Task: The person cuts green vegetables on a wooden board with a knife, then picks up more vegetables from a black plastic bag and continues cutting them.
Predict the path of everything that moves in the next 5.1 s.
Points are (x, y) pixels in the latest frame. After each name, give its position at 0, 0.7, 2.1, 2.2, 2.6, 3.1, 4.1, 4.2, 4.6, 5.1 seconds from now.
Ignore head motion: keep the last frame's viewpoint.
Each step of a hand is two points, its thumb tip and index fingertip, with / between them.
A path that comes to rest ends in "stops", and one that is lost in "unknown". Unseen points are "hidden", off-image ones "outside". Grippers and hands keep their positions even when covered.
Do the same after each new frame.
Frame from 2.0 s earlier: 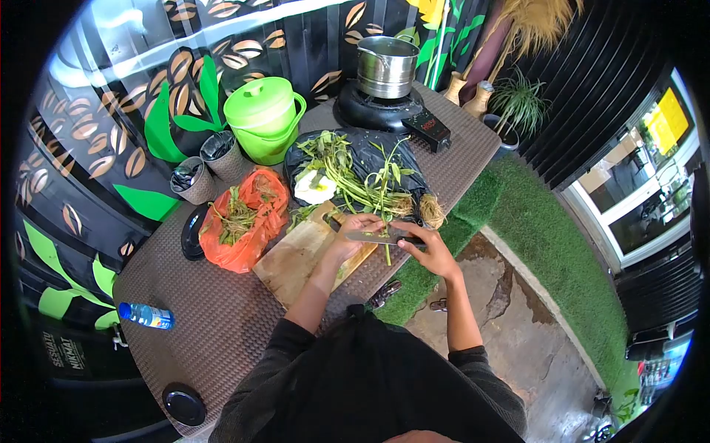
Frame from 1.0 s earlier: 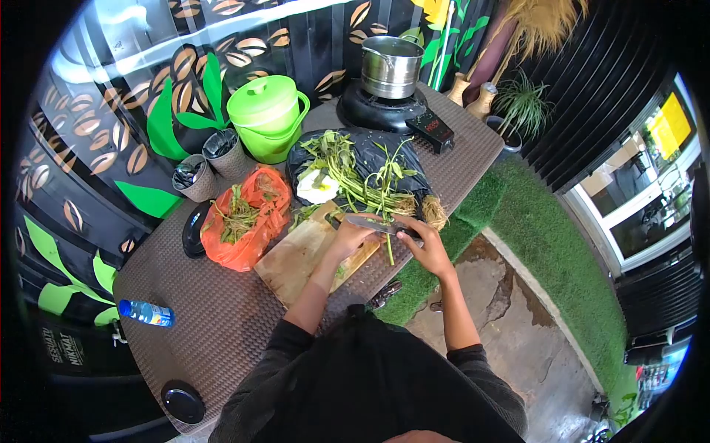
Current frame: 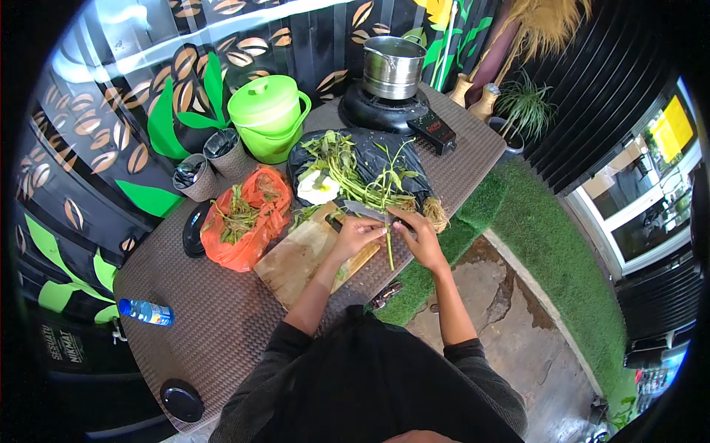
kitchen knife with black handle: (378, 216) (381, 208) (254, 200) (247, 204) (247, 210) (241, 226) (242, 247) (240, 246) (247, 236) (258, 219)
leafy green vegetable stalk: (388, 225) (385, 223) hidden hidden (276, 270) stops
left hand: (383, 227)/(386, 224) (383, 225)/(384, 221) (345, 229)/(350, 232) (331, 232)/(335, 237) (299, 258)/(297, 262) (256, 245)/(260, 234) (266, 253)/(259, 242) (268, 253)/(260, 243) (270, 245)/(265, 232) (258, 239)/(266, 223)
right hand: (399, 223)/(394, 207) (398, 219)/(399, 197) (261, 201)/(272, 200) (254, 206)/(266, 202) (257, 216)/(266, 210) (249, 223)/(252, 233) (262, 243)/(257, 226) (259, 244)/(258, 232) (264, 244)/(270, 239) (267, 220)/(265, 229)

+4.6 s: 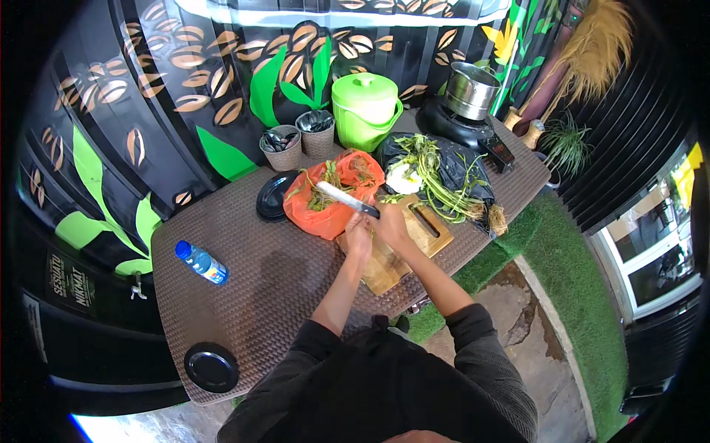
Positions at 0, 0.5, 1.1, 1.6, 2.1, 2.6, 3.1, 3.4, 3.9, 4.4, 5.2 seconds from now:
kitchen knife with black handle: (353, 202) (369, 187) (366, 192) (376, 214) (422, 237) (425, 246) (426, 246) (420, 243) (423, 238) (416, 234) (423, 236)
leafy green vegetable stalk: (374, 237) (374, 237) (374, 237) (374, 237) (374, 237) (374, 237) (374, 237) (374, 237) (381, 221) (405, 226) (424, 232)
left hand: (367, 216)/(366, 203) (361, 207)/(367, 195) (347, 200)/(365, 190) (342, 197)/(361, 184) (356, 218)/(355, 213) (359, 214)/(356, 215) (366, 174)/(366, 168) (349, 175)/(353, 161) (374, 234)/(368, 229) (399, 232)/(401, 227) (418, 240)/(422, 234)
right hand: (369, 211)/(375, 208) (378, 190)/(373, 198) (377, 202)/(373, 210) (389, 225)/(386, 233) (431, 249)/(424, 257) (433, 258)/(429, 266) (433, 257)/(429, 266) (429, 255)/(425, 263) (431, 250)/(425, 256) (427, 249)/(430, 243) (429, 249)/(431, 233)

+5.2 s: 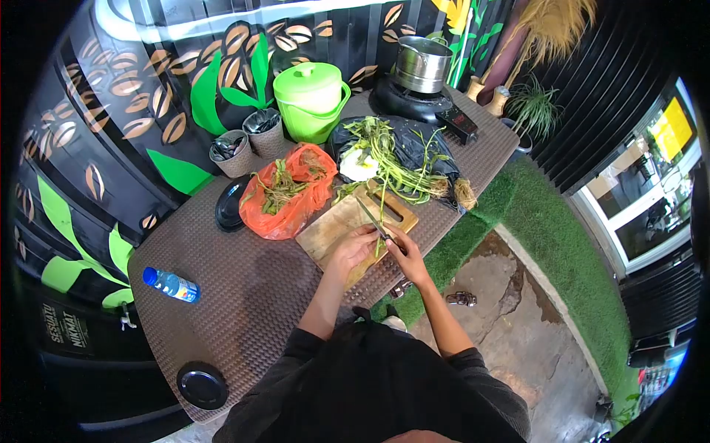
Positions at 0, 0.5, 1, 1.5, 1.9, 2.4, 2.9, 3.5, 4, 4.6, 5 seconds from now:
kitchen knife with black handle: (378, 225) (385, 217) (295, 148) (361, 223) (364, 219) (364, 210) (318, 172) (295, 174) (318, 166) (329, 165) (335, 167)
leafy green vegetable stalk: (380, 220) (373, 218) (353, 218) (361, 212) (366, 216) (370, 221) (357, 220) (350, 216) (348, 222) (346, 216) (346, 216)
left hand: (376, 229)/(380, 222) (370, 227)/(372, 219) (351, 222)/(354, 215) (360, 224)/(362, 219) (363, 228)/(366, 223) (366, 230)/(371, 222) (354, 224)/(358, 218) (350, 223)/(354, 217) (346, 223)/(341, 216) (335, 190)/(333, 173) (336, 184)/(334, 170)
right hand: (387, 239)/(387, 221) (390, 228)/(388, 215) (306, 154)/(310, 145) (378, 231)/(377, 212) (381, 227)/(380, 208) (379, 221)/(377, 203) (336, 181)/(333, 166) (299, 172)/(302, 167) (329, 163)/(333, 178) (341, 166)/(341, 180) (347, 171)/(351, 178)

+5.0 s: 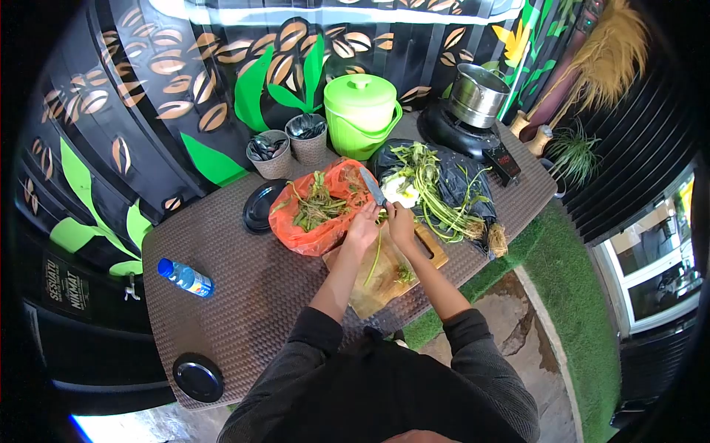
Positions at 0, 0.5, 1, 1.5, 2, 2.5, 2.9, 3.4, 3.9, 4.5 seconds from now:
kitchen knife with black handle: (376, 193) (401, 220) (423, 251) (423, 248) (415, 243) (406, 227) (380, 190) (391, 188) (394, 248) (386, 229)
leafy green vegetable stalk: (378, 246) (378, 246) (379, 240) (390, 247) (398, 254) (397, 257) (388, 253) (384, 252) (391, 257) (375, 246)
left hand: (374, 211)/(374, 195) (376, 218)/(377, 203) (378, 252)/(374, 246) (384, 251)/(387, 246) (392, 254)/(398, 250) (392, 253)/(398, 249) (383, 250)/(389, 247) (379, 247)/(387, 241) (384, 251)/(390, 249) (375, 252)/(372, 247)
right hand: (388, 200)/(391, 207) (415, 234)/(414, 240) (432, 267)/(428, 274) (426, 267)/(428, 264) (417, 251)/(420, 235) (410, 244)/(414, 231) (390, 201)/(388, 191) (407, 204)/(401, 203) (402, 260)/(402, 243) (400, 242)/(394, 234)

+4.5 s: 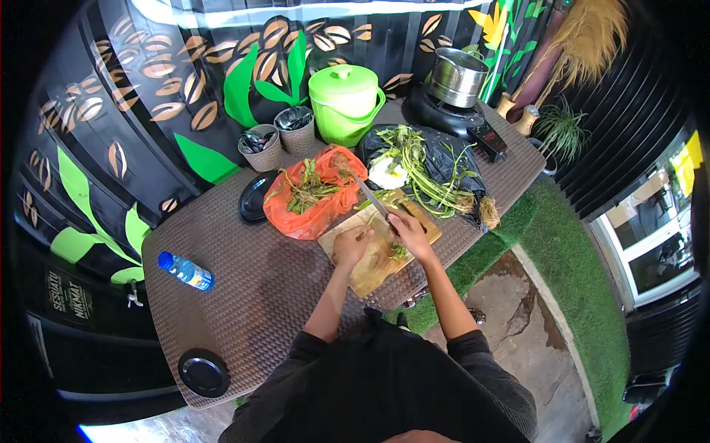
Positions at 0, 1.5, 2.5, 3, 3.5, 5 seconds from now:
kitchen knife with black handle: (376, 203) (327, 195) (358, 194) (357, 184) (355, 186) (375, 222)
leafy green vegetable stalk: (367, 223) (350, 244) (350, 244) (350, 244) (350, 244) (362, 214)
left hand: (368, 230)/(365, 226) (317, 208)/(328, 202) (320, 207)/(328, 200) (332, 200)/(339, 190) (333, 204)/(334, 191) (347, 219)/(358, 208)
right hand: (390, 213)/(384, 208) (333, 221)/(337, 221) (353, 220)/(347, 221) (348, 194)/(334, 181) (348, 207)/(335, 193) (390, 239)/(389, 224)

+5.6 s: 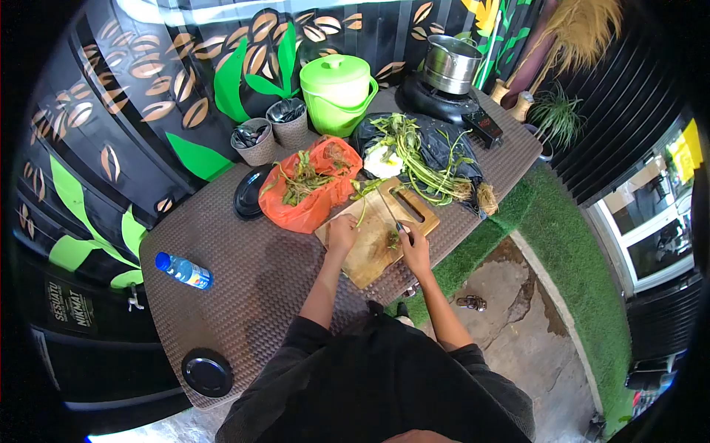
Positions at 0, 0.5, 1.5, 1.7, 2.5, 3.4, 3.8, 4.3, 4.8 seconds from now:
kitchen knife with black handle: (394, 219) (410, 215) (389, 209) (394, 210) (381, 196) (387, 216) (383, 217) (379, 214) (377, 210)
leafy green vegetable stalk: (363, 209) (374, 211) (387, 221) (388, 244) (373, 240) (364, 224) (350, 241) (357, 233) (355, 229)
left hand: (360, 226)/(356, 218) (367, 223)/(366, 215) (389, 213)/(390, 208) (392, 214)/(395, 212) (380, 209)/(384, 209) (371, 217)/(371, 212) (375, 222)/(376, 216) (373, 222)/(370, 216) (351, 196)/(355, 195)
right hand: (403, 228)/(402, 219) (415, 219)/(412, 208) (402, 224)/(401, 209) (406, 226)/(407, 210) (396, 216)/(399, 205) (402, 218)/(396, 222) (397, 225)/(391, 219) (385, 219)/(388, 212) (384, 216)/(389, 234)

